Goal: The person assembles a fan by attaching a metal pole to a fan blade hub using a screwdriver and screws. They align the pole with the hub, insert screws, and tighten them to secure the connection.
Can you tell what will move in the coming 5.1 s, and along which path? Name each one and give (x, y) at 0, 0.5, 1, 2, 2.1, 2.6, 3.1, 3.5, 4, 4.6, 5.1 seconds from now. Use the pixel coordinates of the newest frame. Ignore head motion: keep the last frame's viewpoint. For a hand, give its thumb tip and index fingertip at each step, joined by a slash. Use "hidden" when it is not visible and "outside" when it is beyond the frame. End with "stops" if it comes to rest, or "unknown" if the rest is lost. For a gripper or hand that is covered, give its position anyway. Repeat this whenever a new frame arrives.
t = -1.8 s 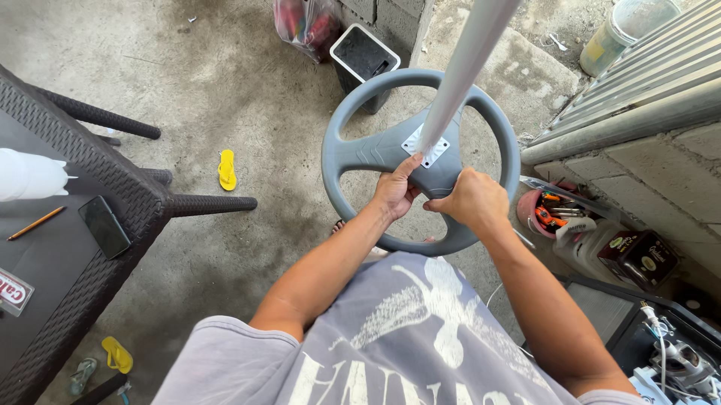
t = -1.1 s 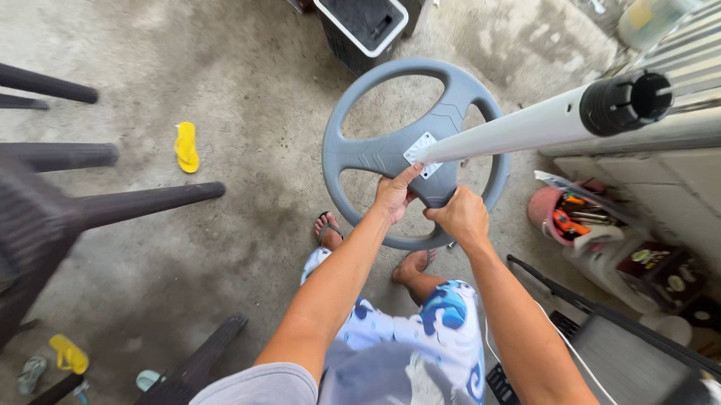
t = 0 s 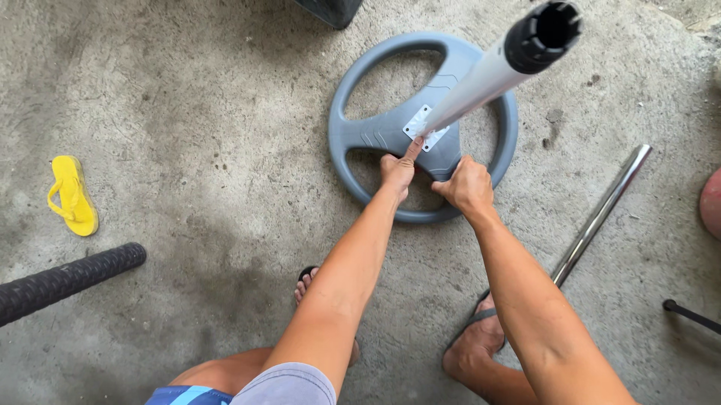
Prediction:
gray round fan base: (424, 128) (424, 138) (444, 114) stops
left hand: (421, 140)/(418, 149) (418, 155)/(409, 170) (394, 209)/(404, 198) unknown
right hand: (434, 187)/(461, 170) (430, 196)/(460, 181) (464, 216)/(460, 216) unknown

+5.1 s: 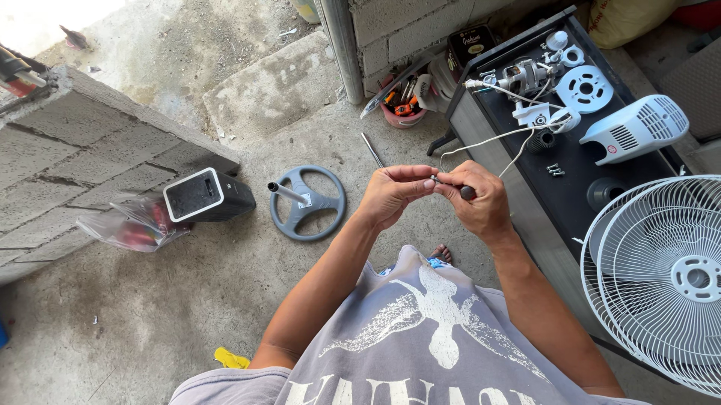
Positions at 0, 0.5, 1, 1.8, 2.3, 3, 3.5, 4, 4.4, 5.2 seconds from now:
red-handled screwdriver: (467, 194) (467, 196) (467, 197) (488, 207) (579, 195) (603, 200) (595, 205) stops
small silver screw: (434, 178) (438, 177) (437, 180) (467, 185) (500, 189) (541, 194) (568, 198) (571, 207) (571, 198) (565, 196)
left hand: (426, 181)/(429, 171) (430, 175)/(433, 165) (430, 181)/(432, 162) (468, 176)/(475, 175) (517, 179)/(523, 175) (567, 185)/(566, 184) (594, 189)/(592, 183) (600, 196)/(594, 186) (577, 186)/(567, 181) (557, 184)/(549, 180)
right hand: (435, 187)/(441, 178) (438, 183)/(444, 177) (436, 186)/(445, 178) (473, 188)/(484, 186) (594, 184)/(606, 178) (595, 212)/(622, 194) (603, 200)/(624, 178) (609, 195)/(624, 185) (590, 187)/(608, 183) (580, 182)/(596, 180)

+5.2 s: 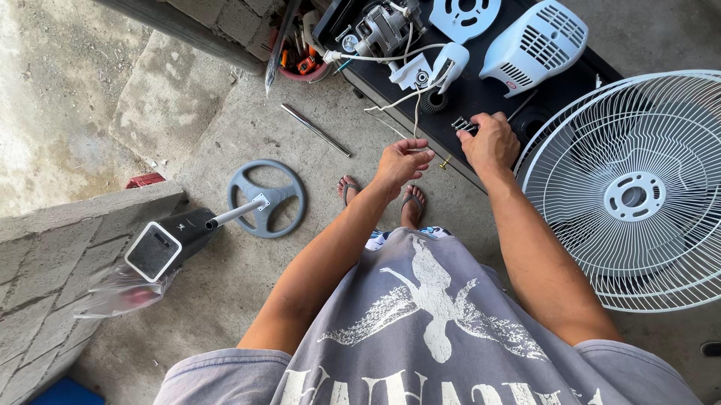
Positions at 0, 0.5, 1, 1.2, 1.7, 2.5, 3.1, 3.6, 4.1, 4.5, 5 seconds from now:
white pole with black collar: (238, 211) (238, 211) (238, 211) (238, 211) (238, 211) (238, 211) (238, 211) (238, 211) (254, 216) (254, 214) (237, 228)
left hand: (432, 154)/(427, 146) (431, 154)/(425, 147) (429, 158)/(424, 152) (426, 161)/(422, 154) (409, 163)/(407, 157) (278, 260)/(277, 252) (202, 315)/(189, 314) (170, 282)/(145, 290) (207, 249)/(192, 255) (214, 245)/(200, 249) (193, 254)/(176, 254)
right hand: (459, 134)/(474, 122) (462, 140)/(474, 126) (463, 138)/(476, 125) (465, 136)/(477, 124) (450, 148)/(464, 128) (283, 271)/(276, 259) (190, 302)/(183, 292) (176, 265)/(159, 255) (195, 248)/(178, 243) (200, 250)/(187, 243) (168, 265)/(160, 256)

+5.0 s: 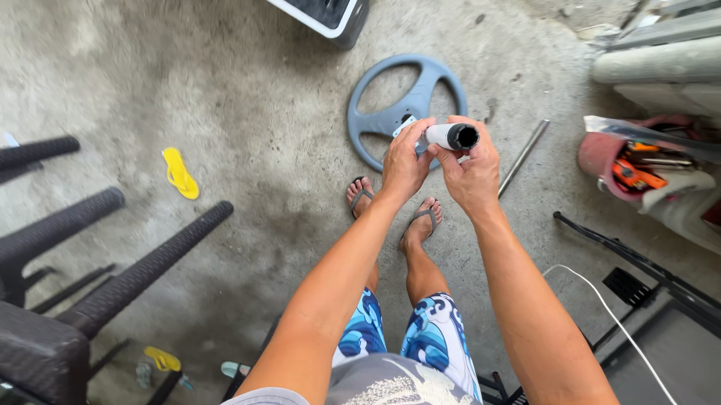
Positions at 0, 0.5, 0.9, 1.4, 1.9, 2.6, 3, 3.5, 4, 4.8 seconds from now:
white pole with black collar: (438, 134) (442, 130) (476, 158) (478, 180) (454, 185) (539, 194) stops
left hand: (433, 150)/(431, 119) (462, 178)/(449, 152) (510, 205)/(491, 184) (491, 214)/(484, 200) (465, 195)/(458, 184) (457, 211)/(447, 197) (450, 280)/(436, 251) outside outside outside
right hand: (429, 145)/(447, 122) (455, 210)/(476, 191) (468, 232)/(481, 223) (486, 213)/(489, 208) (457, 199)/(463, 196) (469, 226)/(480, 221) (532, 350)/(543, 337) outside outside outside

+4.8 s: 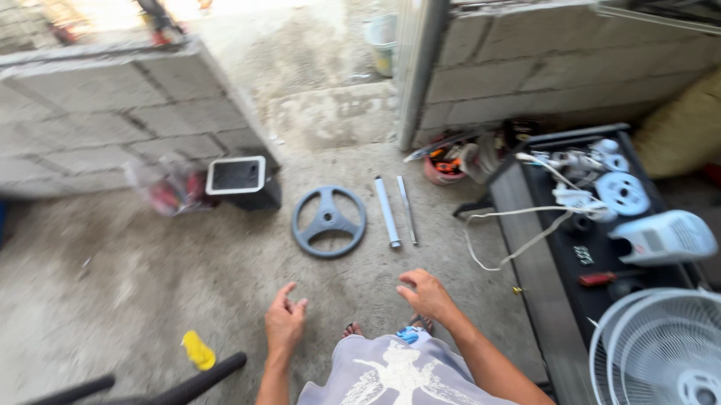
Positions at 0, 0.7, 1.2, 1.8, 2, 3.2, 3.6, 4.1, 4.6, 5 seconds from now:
left hand: (305, 302)/(293, 285) (429, 258)/(412, 221) (600, 317)/(604, 272) (687, 358)/(697, 311) (693, 349)/(703, 304) (647, 310)/(644, 265) (656, 315)/(653, 269) (666, 314)/(668, 273) (677, 265)/(677, 222) (650, 230)/(640, 192)
right hand: (400, 289)/(402, 278) (522, 325)/(537, 311) outside outside outside outside outside outside outside outside

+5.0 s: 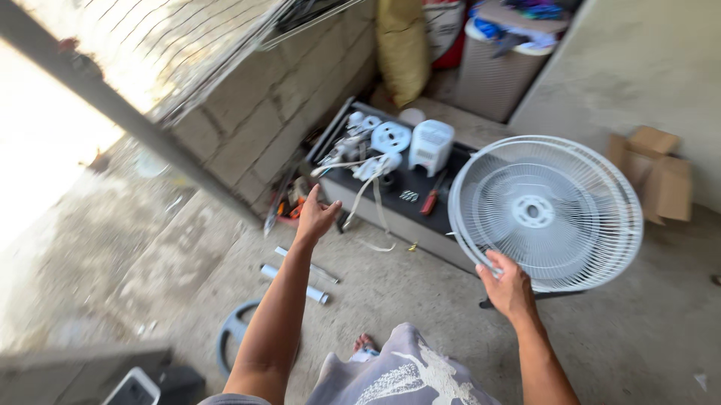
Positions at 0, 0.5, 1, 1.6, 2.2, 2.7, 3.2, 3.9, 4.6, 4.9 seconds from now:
gray round fan base: (242, 337) (242, 337) (242, 337) (242, 337) (242, 337) (242, 337) (242, 337) (242, 337) (244, 373) (241, 374)
white pole with black collar: (300, 287) (300, 287) (300, 287) (300, 287) (300, 287) (300, 287) (300, 287) (300, 287) (271, 303) (277, 305)
left hand: (340, 204)/(317, 185) (262, 284)/(235, 281) outside outside outside outside (167, 374)/(155, 385) (232, 358)/(237, 368) (242, 386)/(250, 384) (240, 385)/(243, 384)
right hand: (479, 268)/(490, 252) (392, 233)/(405, 198) (322, 259)/(318, 224) (242, 347)/(238, 330) (227, 358)/(230, 353) (219, 318)/(221, 314) (209, 312)/(211, 309) (266, 306)/(267, 302) (279, 310)/(278, 300) (286, 312)/(285, 303)

